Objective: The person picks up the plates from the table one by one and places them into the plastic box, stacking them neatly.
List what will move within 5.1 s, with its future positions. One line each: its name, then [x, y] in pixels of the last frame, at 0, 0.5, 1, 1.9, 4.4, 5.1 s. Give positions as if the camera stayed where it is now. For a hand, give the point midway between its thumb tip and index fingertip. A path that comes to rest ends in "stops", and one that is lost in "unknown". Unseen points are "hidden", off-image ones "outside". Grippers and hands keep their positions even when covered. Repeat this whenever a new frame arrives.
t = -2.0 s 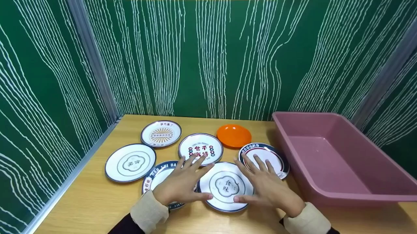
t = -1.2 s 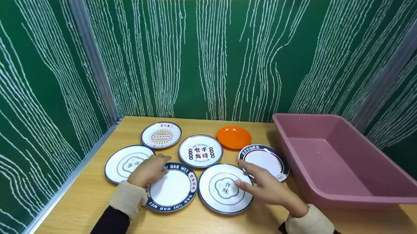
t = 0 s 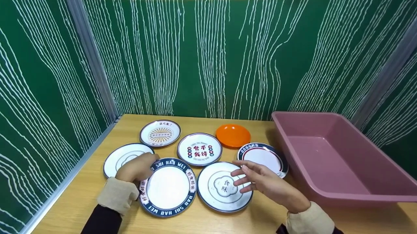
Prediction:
white plate with wide navy lettered rim: [167, 187] [166, 181] [183, 165] [220, 166] [336, 150] [330, 161]
left hand: [164, 165] [162, 157] [170, 147] [201, 155] unknown
right hand: [245, 164] [240, 168] [236, 170] [253, 162] [375, 149] [365, 156]

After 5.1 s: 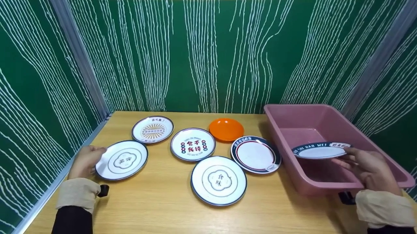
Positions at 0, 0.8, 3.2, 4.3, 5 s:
white plate with wide navy lettered rim: [321, 151] [315, 156] [311, 158] stops
white plate with flower outline: [122, 161] [122, 160] [119, 145] [177, 132] [215, 150]
left hand: [111, 150] [108, 151] [102, 141] [158, 129] [193, 146]
right hand: [354, 146] [351, 149] [363, 128] [289, 133] [267, 146]

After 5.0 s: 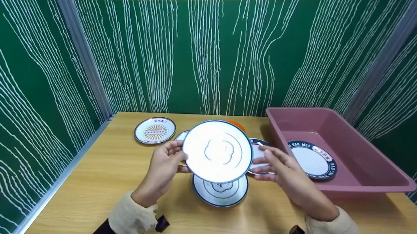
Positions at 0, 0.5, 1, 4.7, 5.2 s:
white plate with flower outline: [218, 151] [223, 157] [228, 158] hidden hidden
left hand: [195, 147] [202, 154] [208, 158] [153, 144] [149, 145]
right hand: [268, 148] [264, 159] [264, 159] unknown

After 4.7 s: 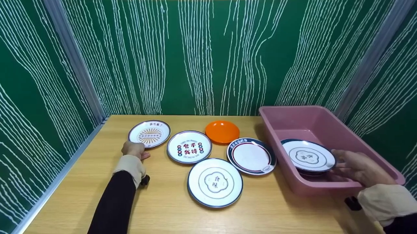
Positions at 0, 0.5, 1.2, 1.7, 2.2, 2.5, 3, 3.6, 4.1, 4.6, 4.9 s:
white plate with orange sunburst: [149, 134] [149, 137] [146, 139] [144, 139] [146, 138] [158, 135] [186, 139] [214, 149] [220, 149] [224, 150] [236, 145]
left hand: [148, 146] [143, 147] [139, 148] [134, 148] [135, 143] [145, 139] [172, 140] [196, 149] [203, 152] stops

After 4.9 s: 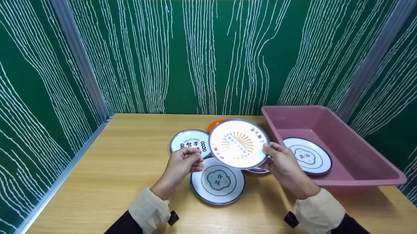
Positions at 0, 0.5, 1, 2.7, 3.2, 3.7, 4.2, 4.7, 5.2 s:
white plate with orange sunburst: [239, 144] [273, 134] [304, 132] hidden hidden [308, 158] stops
white plate with flower outline: [218, 181] [218, 181] [218, 180] [218, 181] [217, 181] [217, 180] [217, 169] [219, 156] [222, 157]
left hand: [208, 151] [202, 166] [203, 174] [203, 175] [203, 175] [201, 169] [200, 159] [201, 153] [203, 154]
right hand: [271, 143] [305, 136] [334, 136] unknown

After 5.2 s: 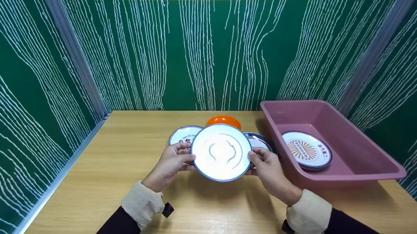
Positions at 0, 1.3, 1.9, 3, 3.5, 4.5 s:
white plate with flower outline: [222, 153] [305, 130] [311, 142] [307, 147] stops
white plate with red Chinese characters: [184, 136] [184, 136] [190, 143] [186, 143] stops
left hand: [202, 150] [185, 149] [179, 143] [178, 144] [178, 142] [179, 140]
right hand: [255, 151] [343, 134] [351, 141] [328, 146] [328, 147] [331, 131]

